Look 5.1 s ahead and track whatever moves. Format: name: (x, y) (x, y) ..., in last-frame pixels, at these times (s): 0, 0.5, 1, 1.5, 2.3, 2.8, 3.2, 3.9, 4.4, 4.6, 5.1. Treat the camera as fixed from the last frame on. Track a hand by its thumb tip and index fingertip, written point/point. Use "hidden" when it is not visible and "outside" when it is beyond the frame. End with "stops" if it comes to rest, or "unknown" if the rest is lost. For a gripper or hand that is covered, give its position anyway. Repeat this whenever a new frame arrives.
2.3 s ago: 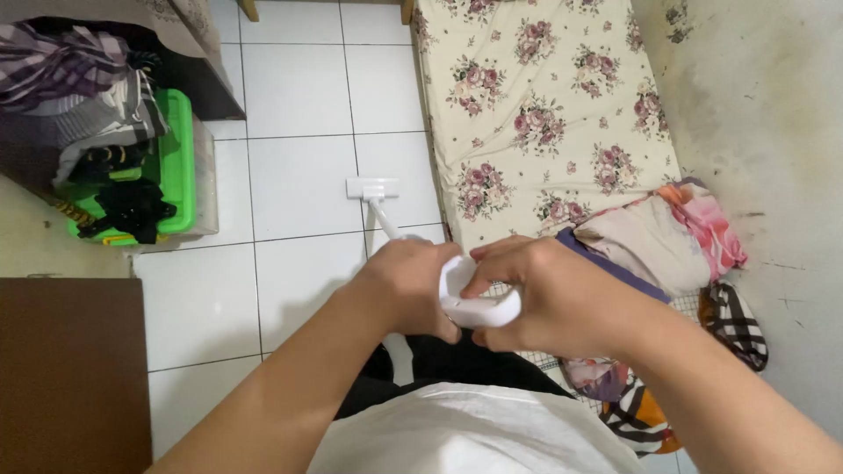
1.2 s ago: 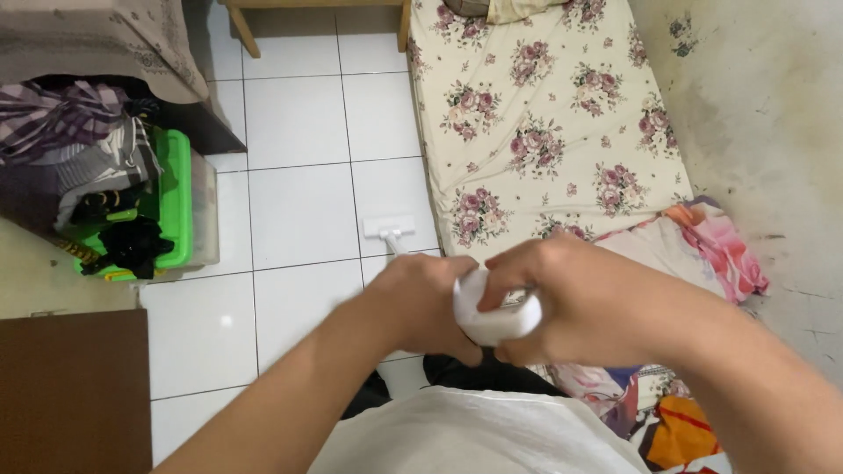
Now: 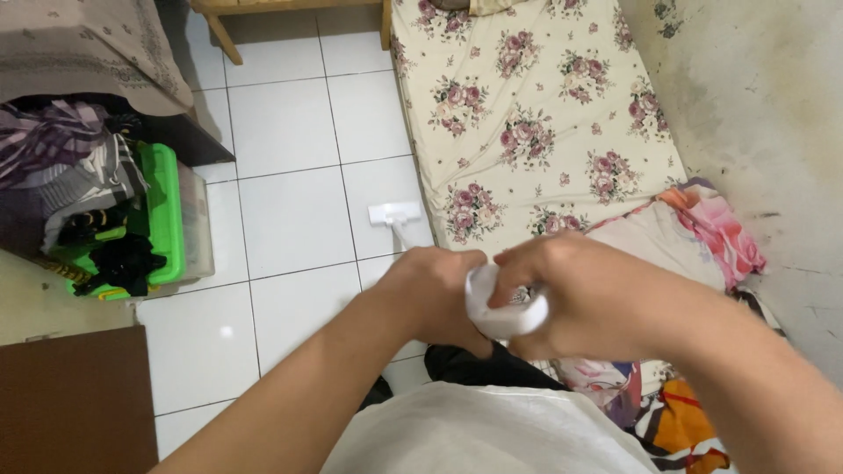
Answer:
white stick vacuum cleaner: (479, 287) (470, 275) (493, 289) (505, 286) (466, 258) (461, 274) (442, 263) (438, 262) (418, 262) (425, 271) (415, 275)
left hand: (482, 361)/(476, 288) (473, 337)/(472, 274) (493, 354)/(493, 287) (504, 358)/(493, 287) (468, 320)/(467, 259) (459, 342)/(455, 283) (445, 327)/(446, 266) (434, 326)/(444, 259) (423, 322)/(424, 269) (426, 339)/(431, 274) (419, 338)/(424, 282)
right hand: (524, 351)/(499, 326) (509, 335)/(485, 296) (538, 352)/(516, 314) (557, 350)/(526, 313) (511, 313)/(482, 276) (512, 335)/(475, 293) (482, 323)/(458, 288) (461, 304)/(435, 257) (440, 314)/(432, 285) (450, 325)/(439, 291) (436, 330)/(429, 301)

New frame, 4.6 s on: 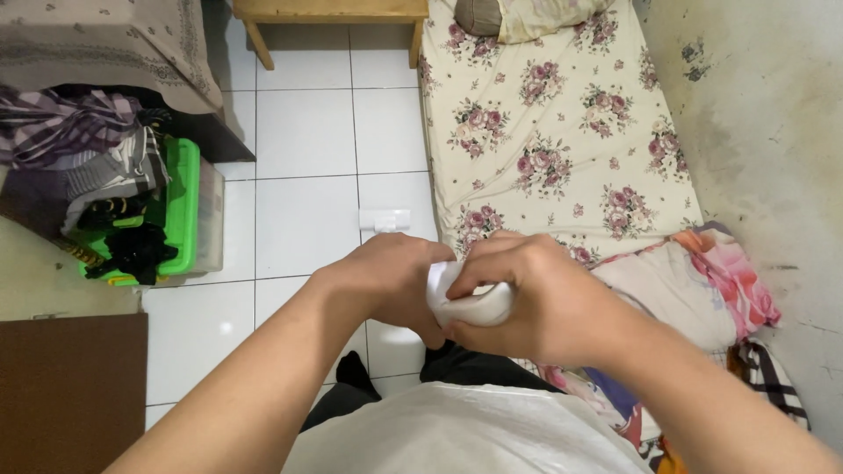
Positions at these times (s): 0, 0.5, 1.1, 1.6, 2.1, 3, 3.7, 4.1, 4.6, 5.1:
white stick vacuum cleaner: (440, 283) (430, 286) (421, 287) (420, 294) (418, 304) (397, 289) (377, 298) (372, 321) (372, 333) (352, 309)
left hand: (434, 350)/(444, 286) (426, 348)/(436, 294) (425, 343)/(428, 290) (424, 362)/(430, 300) (415, 379)/(419, 314) (403, 341)/(404, 286) (379, 354)/(390, 292) (379, 378)/(389, 313) (369, 404)/(386, 331) (359, 359)/(370, 301)
right hand: (461, 339)/(454, 304) (447, 342)/(442, 313) (441, 344)/(436, 312) (442, 348)/(440, 315) (437, 358)/(434, 327) (415, 342)/(415, 315) (389, 352)/(396, 325) (380, 386)/(394, 355) (383, 399)/(387, 358) (362, 364)/(367, 334)

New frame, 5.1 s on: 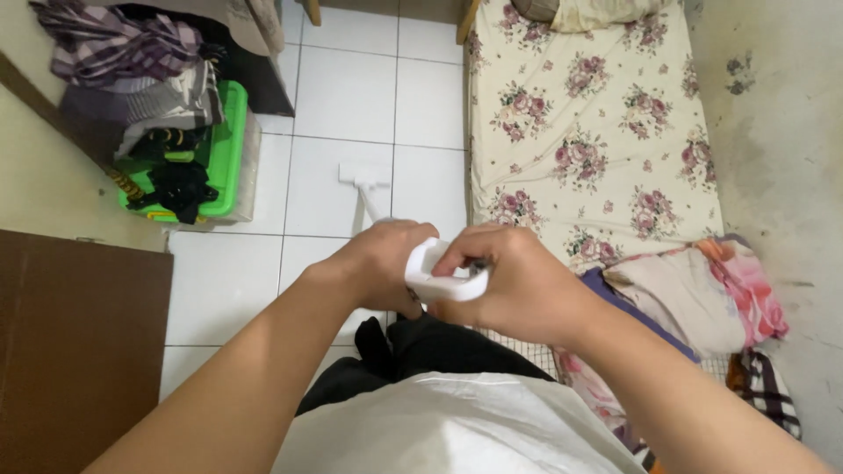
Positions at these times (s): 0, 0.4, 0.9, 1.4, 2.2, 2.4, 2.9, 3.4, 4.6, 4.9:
white stick vacuum cleaner: (421, 263) (428, 273) (406, 267) (401, 262) (400, 259) (397, 261) (397, 268) (395, 283) (360, 235) (365, 244)
left hand: (415, 315)/(430, 261) (418, 337)/(436, 276) (401, 326)/(416, 268) (405, 308)/(412, 260) (405, 308)/(411, 260) (393, 317)/(406, 265) (394, 323)/(406, 269) (395, 347)/(405, 279) (372, 289)/(375, 213) (373, 313)/(379, 246)
right hand: (441, 312)/(443, 285) (449, 325)/(448, 294) (426, 317)/(425, 285) (416, 314)/(419, 281) (420, 309)/(420, 277) (417, 312)/(417, 279) (420, 321)/(418, 286) (420, 330)/(416, 288) (386, 275)/(378, 241) (396, 277)/(394, 245)

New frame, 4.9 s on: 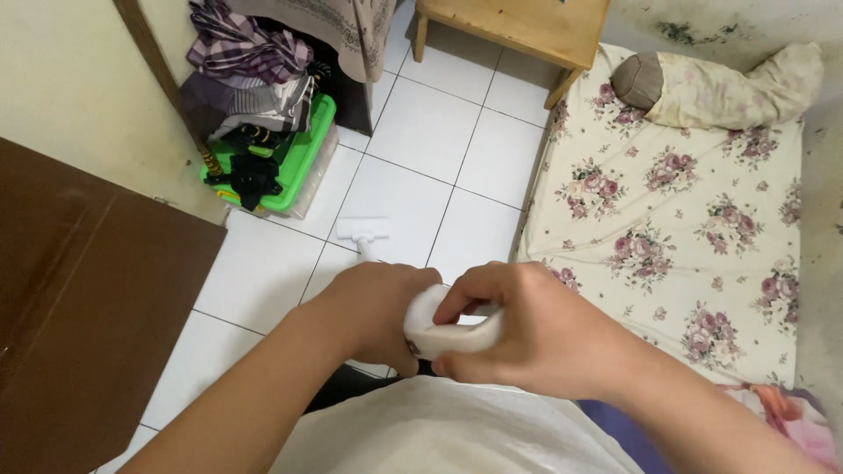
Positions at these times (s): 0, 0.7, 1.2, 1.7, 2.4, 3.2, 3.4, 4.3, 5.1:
white stick vacuum cleaner: (420, 312) (378, 306) (340, 282) (314, 280) (307, 276) (306, 295) (308, 288) (285, 392) outside
left hand: (404, 378)/(429, 309) (351, 369)/(398, 306) (323, 328)/(366, 269) (296, 329)/(349, 272) (293, 320)/(336, 271) (290, 340)/(331, 290) (292, 328)/(340, 274) (262, 442)/(314, 380) outside/(310, 459)
right hand: (446, 369)/(450, 329) (384, 363)/(399, 328) (330, 334)/(347, 302) (292, 335)/(316, 303) (297, 345)/(296, 283) (298, 364)/(297, 310) (301, 355)/(303, 302) outside/(275, 425) outside

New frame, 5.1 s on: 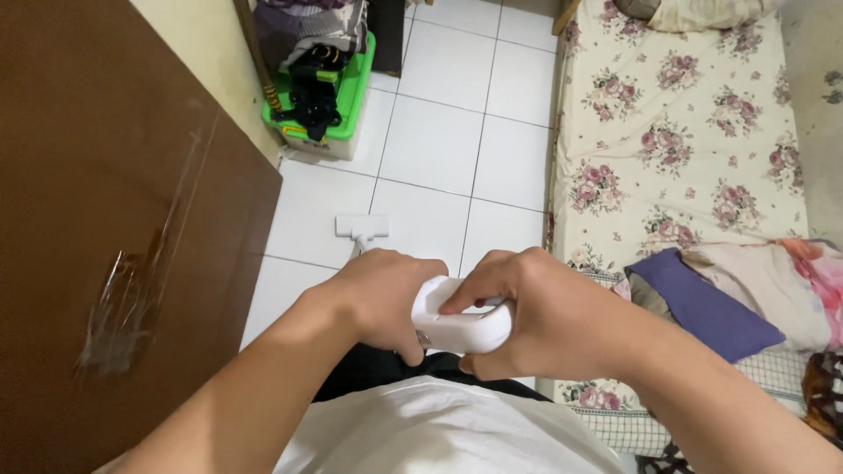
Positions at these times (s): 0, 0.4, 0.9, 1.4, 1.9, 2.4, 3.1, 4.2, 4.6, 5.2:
white stick vacuum cleaner: (429, 303) (405, 292) (418, 319) (403, 318) (386, 301) (386, 316) (370, 320) (351, 312) (356, 309) (382, 325)
left hand: (409, 361)/(439, 287) (390, 340)/(417, 278) (402, 376)/(431, 307) (384, 383)/(418, 312) (370, 349)/(405, 280) (373, 372)/(405, 303) (352, 376)/(394, 297) (332, 377)/(375, 298) (343, 362)/(380, 283) (365, 389)/(404, 306)
right hand: (472, 373)/(445, 321) (439, 357)/(417, 310) (457, 395)/(426, 335) (443, 398)/(418, 338) (421, 371)/(399, 320) (423, 394)/(400, 337) (407, 400)/(384, 345) (388, 386)/(371, 335) (392, 384)/(372, 334) (403, 399)/(395, 347)

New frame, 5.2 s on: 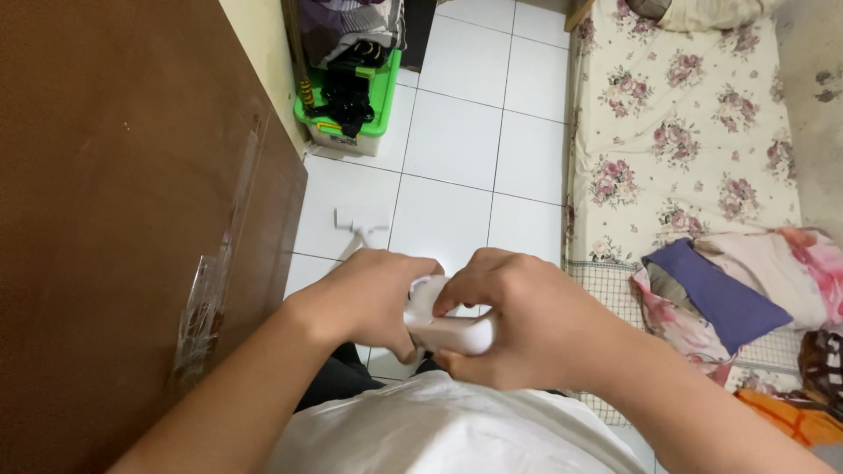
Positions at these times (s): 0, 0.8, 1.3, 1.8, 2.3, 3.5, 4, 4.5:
white stick vacuum cleaner: (421, 300) (449, 308) (464, 321) (466, 307) (467, 287) (469, 284) (467, 287) (482, 310)
left hand: (405, 363)/(436, 285) (431, 360)/(469, 286) (444, 382)/(480, 314) (446, 365)/(482, 298) (460, 334)/(455, 263) (459, 341)/(454, 270) (458, 350)/(451, 283) (470, 374)/(459, 300)
right hand: (453, 366)/(440, 318) (475, 370)/(465, 328) (489, 391)/(487, 354) (500, 372)/(485, 329) (489, 338)/(478, 295) (481, 339)/(491, 280) (479, 344)/(489, 301) (500, 373)/(509, 316)

